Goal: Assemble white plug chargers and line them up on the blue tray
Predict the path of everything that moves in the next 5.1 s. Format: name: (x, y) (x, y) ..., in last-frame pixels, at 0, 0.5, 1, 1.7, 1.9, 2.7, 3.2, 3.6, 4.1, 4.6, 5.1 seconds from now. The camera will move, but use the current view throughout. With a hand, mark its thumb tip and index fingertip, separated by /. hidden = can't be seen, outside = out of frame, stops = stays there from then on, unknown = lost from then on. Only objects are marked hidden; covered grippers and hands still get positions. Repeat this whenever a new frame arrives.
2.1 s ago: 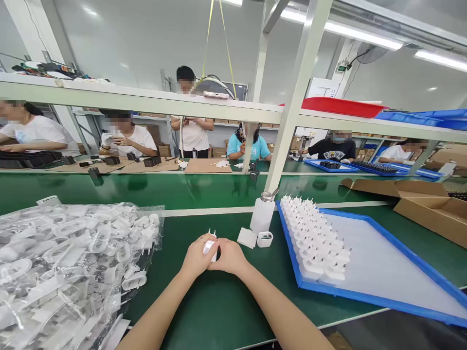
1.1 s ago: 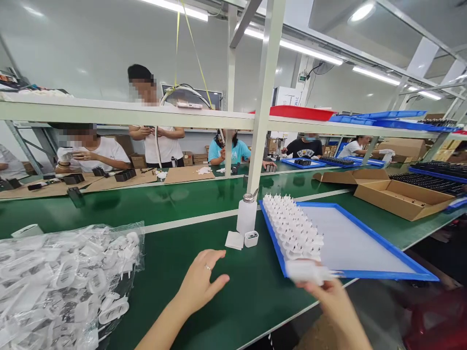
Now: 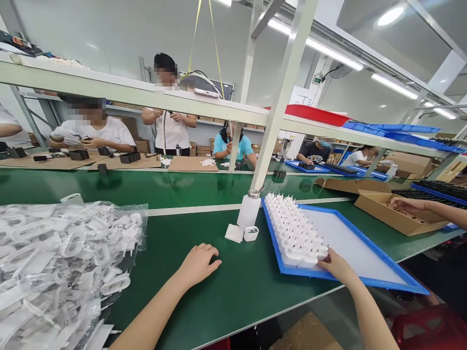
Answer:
white two-pin plug cap: hidden hidden hidden (158, 253) (194, 223) (205, 225) (206, 226) (207, 228) (211, 230) (207, 231) (213, 224)
white charger body: (71, 199) (71, 199) (71, 199) (71, 199) (71, 199) (71, 199) (71, 199) (71, 199) (71, 199) (71, 199) (207, 201)
left hand: (219, 259)/(218, 258) (223, 241)/(217, 244) (216, 239)/(215, 245) (217, 235)/(214, 243) unknown
right hand: (320, 258)/(315, 247) (258, 274)/(248, 264) (134, 282)/(132, 271) (153, 258)/(159, 249) (192, 226)/(195, 223) (207, 233)/(206, 221) (207, 232)/(206, 226) (209, 229)/(208, 226) (209, 232)/(208, 228) (207, 231)/(205, 228) (213, 223)/(211, 220)

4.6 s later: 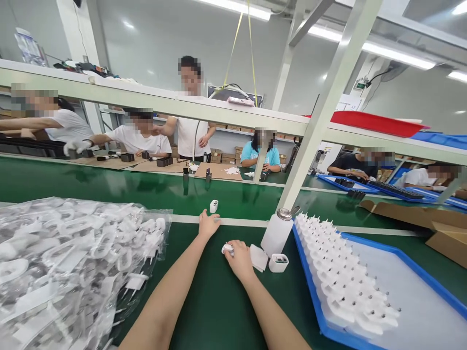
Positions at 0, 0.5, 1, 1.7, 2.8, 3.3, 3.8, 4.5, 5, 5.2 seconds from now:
white two-pin plug cap: (227, 249) (234, 242) (234, 242) (231, 241) (231, 242) (230, 252) (230, 251) (464, 338) (401, 323) (398, 328)
white charger body: (214, 206) (227, 219) (230, 249) (231, 251) (231, 250) (230, 262) (229, 263) outside (401, 334) (399, 336)
left hand: (219, 220)/(219, 216) (225, 223)/(230, 218) (230, 250)/(231, 237) (232, 247)/(231, 237) (226, 247)/(224, 246) (224, 258)/(225, 256) (225, 261)/(225, 259) (226, 266)/(226, 265) stops
right hand: (227, 249)/(225, 246) (235, 242)/(233, 237) (233, 242)/(231, 238) (232, 243)/(229, 236) (232, 251)/(236, 248) (233, 263)/(235, 255) (229, 266)/(231, 255) outside/(440, 324) (404, 346)/(404, 309) (421, 319)/(428, 291)

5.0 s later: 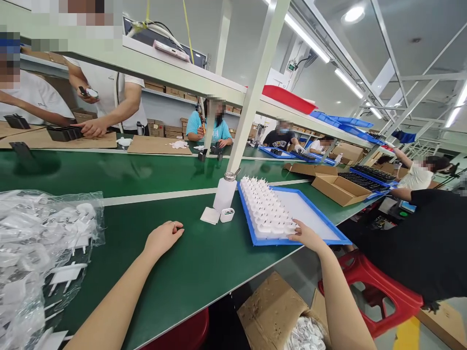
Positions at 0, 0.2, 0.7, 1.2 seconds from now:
blue tray: (288, 215) (288, 215) (293, 215) (298, 242)
right hand: (291, 234)/(294, 218) (298, 218)/(303, 204) (323, 232)/(323, 240) (318, 287)/(319, 283)

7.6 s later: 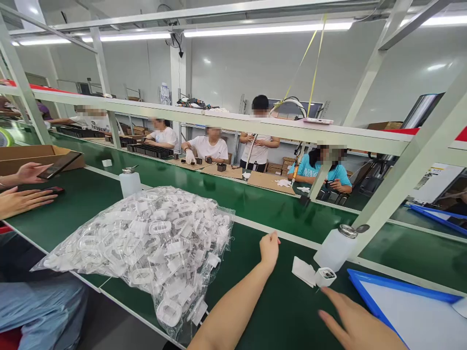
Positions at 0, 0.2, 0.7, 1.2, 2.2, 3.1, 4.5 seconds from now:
left hand: (275, 231)/(280, 244) (263, 228)/(269, 239) (269, 231)/(273, 241) (269, 235)/(274, 242) (272, 240)/(277, 241) (270, 235)/(273, 236) (270, 240)/(275, 239)

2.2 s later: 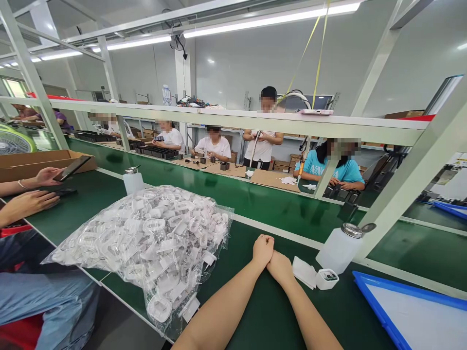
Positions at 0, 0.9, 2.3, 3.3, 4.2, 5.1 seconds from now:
left hand: (269, 239)/(275, 240) (267, 234)/(271, 236) (268, 239)/(273, 238) (268, 239)/(273, 239) (250, 208)/(247, 202) (248, 209)/(247, 206)
right hand: (268, 256)/(265, 255) (267, 256)/(264, 251) (267, 256)/(264, 252) (267, 256)/(264, 253) (268, 245)/(265, 247) (268, 246)/(265, 248)

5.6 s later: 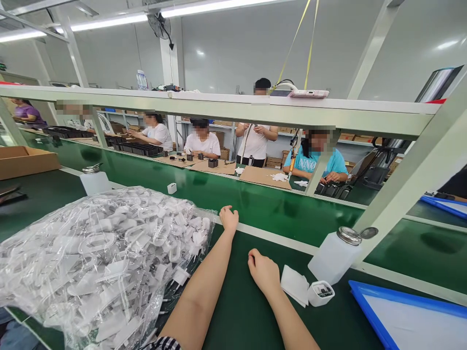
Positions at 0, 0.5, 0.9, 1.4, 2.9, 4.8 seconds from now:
white charger body: (171, 189) (171, 189) (171, 189) (171, 189) (217, 202) hidden
left hand: (233, 211)/(232, 207) (233, 211)/(232, 207) (233, 211)/(232, 207) (233, 211)/(232, 207) (219, 207)/(213, 203) unknown
right hand: (253, 255)/(250, 258) (253, 255)/(250, 258) (253, 255)/(250, 258) (253, 256)/(250, 258) (253, 256)/(250, 258) (231, 230)/(227, 237)

